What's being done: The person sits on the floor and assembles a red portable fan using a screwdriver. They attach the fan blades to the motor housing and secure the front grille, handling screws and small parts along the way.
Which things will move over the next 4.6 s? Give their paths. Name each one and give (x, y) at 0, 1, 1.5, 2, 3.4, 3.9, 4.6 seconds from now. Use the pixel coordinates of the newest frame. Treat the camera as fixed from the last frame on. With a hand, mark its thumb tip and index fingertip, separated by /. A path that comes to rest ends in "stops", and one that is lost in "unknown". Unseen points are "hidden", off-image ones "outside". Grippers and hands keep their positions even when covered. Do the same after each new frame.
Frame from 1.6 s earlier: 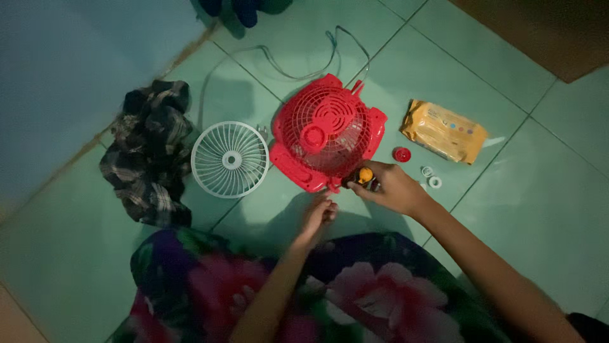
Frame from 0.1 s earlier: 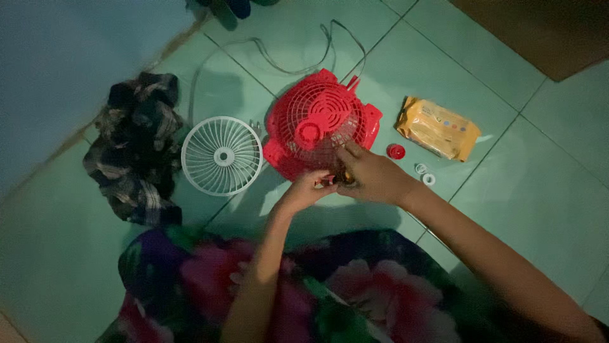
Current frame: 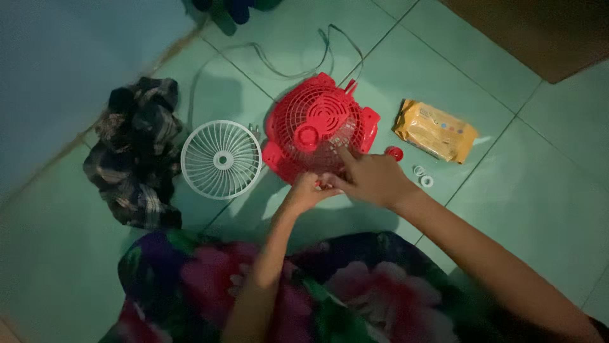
left hand: (338, 194)/(323, 191) (348, 193)/(338, 185) (341, 188)/(334, 159) (344, 186)/(327, 178) (350, 192)/(342, 175) (339, 186)/(334, 163) (338, 188)/(340, 165)
right hand: (332, 180)/(342, 145) (338, 179)/(345, 157) (333, 181)/(347, 165) (335, 190)/(331, 171) (331, 192)/(335, 174) (335, 190)/(337, 156) (337, 186)/(340, 159)

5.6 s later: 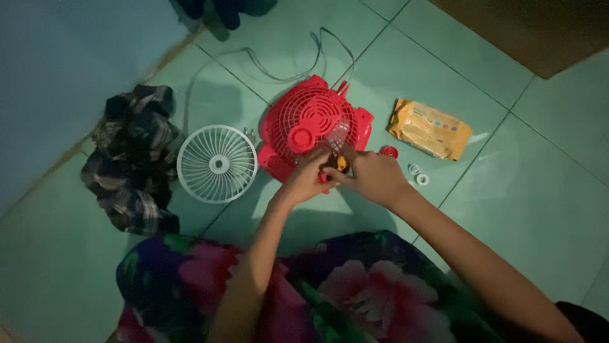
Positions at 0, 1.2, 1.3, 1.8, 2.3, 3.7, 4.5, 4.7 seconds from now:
black and yellow screwdriver: (338, 165) (334, 175) (334, 172) (334, 174) (332, 172) (380, 178) (384, 207) (384, 207)
left hand: (335, 183)/(335, 156) (331, 188)/(321, 181) (330, 186)/(326, 171) (332, 185)/(320, 178) (333, 190)/(330, 178) (316, 193)/(319, 195) (312, 205)/(319, 202) (314, 207)/(317, 196)
right hand: (330, 175)/(348, 158) (338, 196)/(329, 170) (331, 192)/(329, 158) (334, 188)/(326, 168) (330, 191)/(337, 164) (378, 184)/(383, 178) (341, 201)/(338, 193) (325, 197)/(330, 193)

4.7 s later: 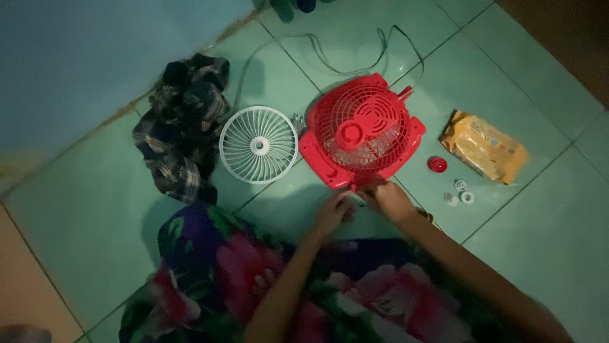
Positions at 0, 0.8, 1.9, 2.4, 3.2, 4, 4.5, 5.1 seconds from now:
red portable fan: (361, 131) (363, 129) (363, 126) (355, 126) (358, 123) (342, 138) (365, 160) (376, 153)
black and yellow screwdriver: (425, 216) (425, 216) (425, 216) (396, 211) (433, 204) (454, 182) (486, 165) (362, 185)
left hand: (347, 203)/(352, 193) (346, 197)/(351, 194) (344, 194)/(350, 194) (348, 186)/(348, 184) (334, 184)/(335, 175) (308, 172)/(288, 145) (323, 200)/(301, 158) (330, 203)/(316, 174)
right hand: (363, 196)/(368, 192) (364, 198)/(362, 191) (359, 195)/(356, 185) (404, 226)/(405, 198) (435, 214)/(428, 202) (457, 182)/(453, 186) (501, 172)/(500, 166) (352, 197)/(362, 177)

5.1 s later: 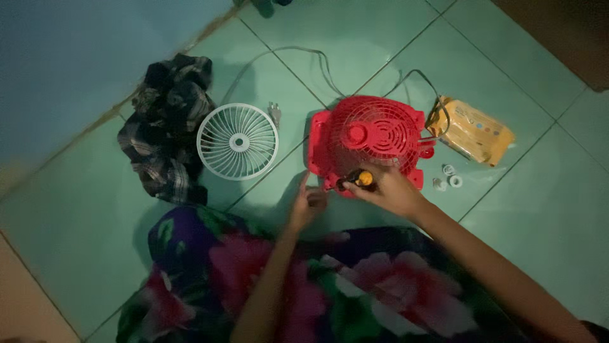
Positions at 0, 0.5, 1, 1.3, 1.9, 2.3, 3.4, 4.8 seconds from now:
black and yellow screwdriver: (357, 178) (354, 176) (352, 178) (341, 180) (333, 175) (336, 182) (332, 170) (334, 174)
left hand: (325, 198)/(309, 170) (326, 200)/(313, 174) (326, 199)/(311, 175) (323, 191)/(314, 179) (328, 190)/(328, 185) (329, 191)/(323, 188) (339, 184)/(332, 152) (329, 186)/(326, 177)
right hand: (348, 190)/(356, 170) (344, 186)/(353, 170) (344, 190)/(350, 174) (339, 197)/(331, 181) (322, 184)/(342, 170) (340, 197)/(330, 187) (327, 184)/(336, 162) (330, 186)/(337, 159)

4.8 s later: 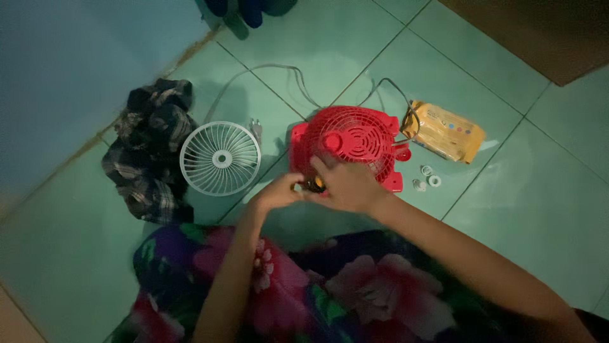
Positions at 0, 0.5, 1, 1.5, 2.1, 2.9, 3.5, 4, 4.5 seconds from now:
left hand: (312, 196)/(308, 188) (320, 198)/(311, 191) (322, 197)/(316, 192) (316, 203)/(316, 184) (320, 195)/(321, 177) (320, 195)/(314, 193) (319, 198)/(315, 191) (324, 195)/(312, 192) (325, 196)/(325, 174)
right hand: (310, 196)/(315, 169) (322, 202)/(310, 179) (315, 202)/(304, 178) (313, 206)/(306, 192) (310, 189)/(313, 170) (318, 193)/(313, 175) (314, 203)/(313, 174) (320, 195)/(324, 163) (313, 192)/(317, 167)

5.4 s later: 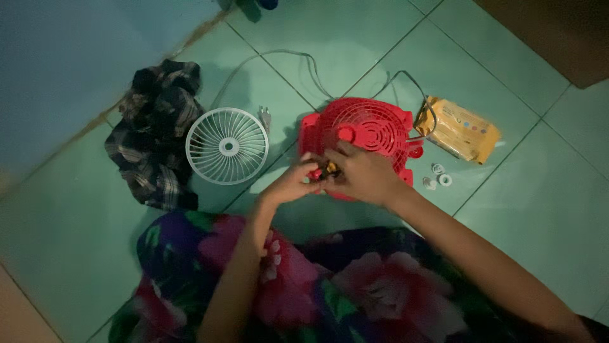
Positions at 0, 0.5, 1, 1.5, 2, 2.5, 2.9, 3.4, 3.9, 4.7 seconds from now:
black and yellow screwdriver: (329, 170) (336, 185) (331, 181) (335, 176) (331, 174) (335, 175) (333, 172) (330, 166) (334, 183) (327, 179)
left hand: (327, 184)/(327, 173) (320, 193)/(321, 177) (326, 194)/(327, 175) (335, 192)/(326, 176) (332, 191)/(333, 164) (328, 188)/(329, 182) (340, 192)/(333, 165) (334, 185)/(325, 161) (331, 196)/(322, 189) (330, 193)/(326, 187)
right hand: (326, 184)/(329, 158) (320, 192)/(340, 157) (326, 198)/(324, 172) (327, 183)/(345, 182) (320, 180)/(333, 162) (323, 191)/(332, 161) (326, 186)/(331, 165) (322, 175)/(345, 171) (332, 199)/(327, 179) (320, 187)/(327, 164)

